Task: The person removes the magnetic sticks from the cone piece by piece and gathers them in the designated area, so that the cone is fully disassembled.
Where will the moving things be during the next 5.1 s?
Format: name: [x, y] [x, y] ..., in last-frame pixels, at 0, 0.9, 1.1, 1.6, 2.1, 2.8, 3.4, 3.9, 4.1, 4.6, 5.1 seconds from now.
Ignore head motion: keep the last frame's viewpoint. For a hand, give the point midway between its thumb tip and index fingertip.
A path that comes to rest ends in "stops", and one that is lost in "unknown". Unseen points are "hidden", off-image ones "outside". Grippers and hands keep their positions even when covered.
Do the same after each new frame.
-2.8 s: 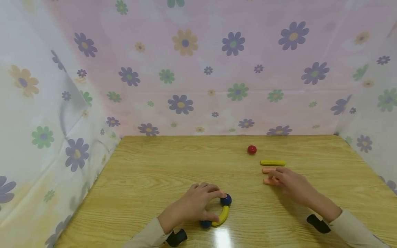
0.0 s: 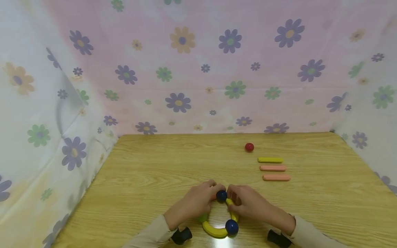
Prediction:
curved yellow magnetic stick: [234, 210] [235, 201] [244, 197] [248, 203] [253, 205] [257, 211] [255, 213] [256, 213] [259, 211] [266, 207] [281, 192]
dark blue magnetic ball: [232, 227] [246, 219] [244, 216] [245, 218] [247, 219] [243, 216] [239, 214] stops
curved yellow magnetic stick: [214, 232] [235, 236] [234, 232] [232, 231] [232, 230] [233, 223] [231, 219] stops
green magnetic ball: [203, 218] [215, 231] [215, 226] [214, 224] [215, 218] hidden hidden hidden hidden hidden hidden
curved pink magnetic stick: hidden [210, 216] [207, 212] [206, 210] [205, 206] [201, 199] [198, 198] stops
dark blue magnetic ball: [221, 196] [220, 197] [214, 194] [214, 192] [208, 188] [206, 184] [203, 183] stops
left hand: [223, 197] [225, 200] [220, 198] [219, 195] [213, 190] [245, 222] [243, 218] stops
right hand: [232, 204] [236, 199] [242, 196] [251, 202] [259, 207] [255, 218] [253, 217] [255, 215] [259, 212] [267, 211] [281, 195]

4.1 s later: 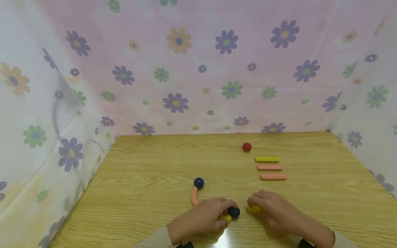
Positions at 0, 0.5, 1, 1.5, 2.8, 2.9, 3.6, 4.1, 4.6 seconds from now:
curved yellow magnetic stick: [256, 209] [263, 206] [278, 190] [290, 174] [296, 161] stops
left hand: [238, 217] [238, 217] [238, 217] [239, 217] [239, 217] [239, 217] [225, 216] [212, 218] [216, 220]
right hand: [256, 211] [264, 210] [278, 193] [290, 175] [298, 162] [298, 162] [290, 162] [265, 182] [244, 207]

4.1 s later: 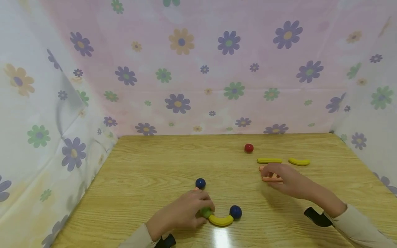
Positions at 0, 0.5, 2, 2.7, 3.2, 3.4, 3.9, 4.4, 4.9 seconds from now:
dark blue magnetic ball: [236, 212] [235, 207] [235, 206] [238, 199] [241, 186] [241, 182] [237, 167] [234, 153] [232, 147]
dark blue magnetic ball: [200, 183] [194, 187] [192, 191] stops
left hand: [214, 219] [218, 222] [222, 227] stops
right hand: [268, 183] [246, 209] [236, 210] [238, 204] [244, 190] [244, 185] [239, 170] [234, 155] [233, 149]

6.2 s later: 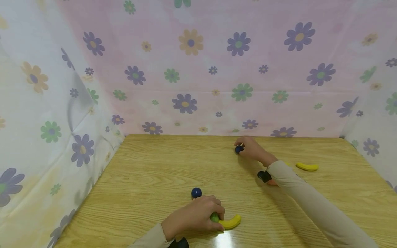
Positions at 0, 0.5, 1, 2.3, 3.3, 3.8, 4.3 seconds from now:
curved yellow magnetic stick: [231, 223] [231, 223] [232, 223] [229, 221] [238, 219] [255, 214] [275, 207]
dark blue magnetic ball: [197, 193] [197, 193] [197, 193] [192, 197] stops
left hand: [227, 229] [227, 229] [229, 229] [217, 220] stops
right hand: [241, 149] [243, 148] [245, 149] [233, 225] [241, 222] [257, 217] [276, 210]

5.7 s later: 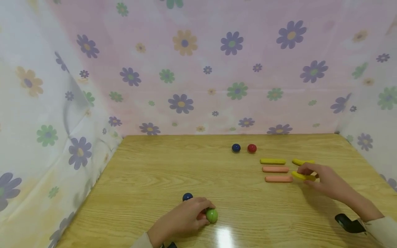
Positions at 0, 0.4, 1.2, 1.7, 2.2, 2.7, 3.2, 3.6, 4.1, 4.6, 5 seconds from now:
green magnetic ball: [212, 216] [213, 215] [213, 216] [214, 215] [214, 214] [214, 214] [217, 210] [220, 208] [221, 208] stops
curved pink magnetic stick: [201, 216] [202, 215] [202, 216] [204, 215] [199, 214] [199, 214] [204, 215] [207, 215] [208, 215] [210, 216] [211, 216]
left hand: [216, 217] [217, 218] [217, 217] [219, 216] [214, 211] [205, 216] [209, 218] [212, 218] [213, 218] [215, 219] [217, 219]
right hand: [304, 179] [308, 176] [309, 174] [308, 172] [283, 181] [254, 201] [224, 212] stops

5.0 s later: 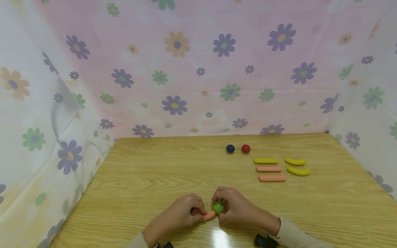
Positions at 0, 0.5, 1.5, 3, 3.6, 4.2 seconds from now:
green magnetic ball: [218, 207] [226, 194] [218, 154] [215, 151] stops
left hand: [212, 220] [212, 220] [210, 220] [210, 220] [206, 215] [200, 215]
right hand: [220, 212] [228, 198] [220, 157] [220, 150] [223, 166] [214, 206]

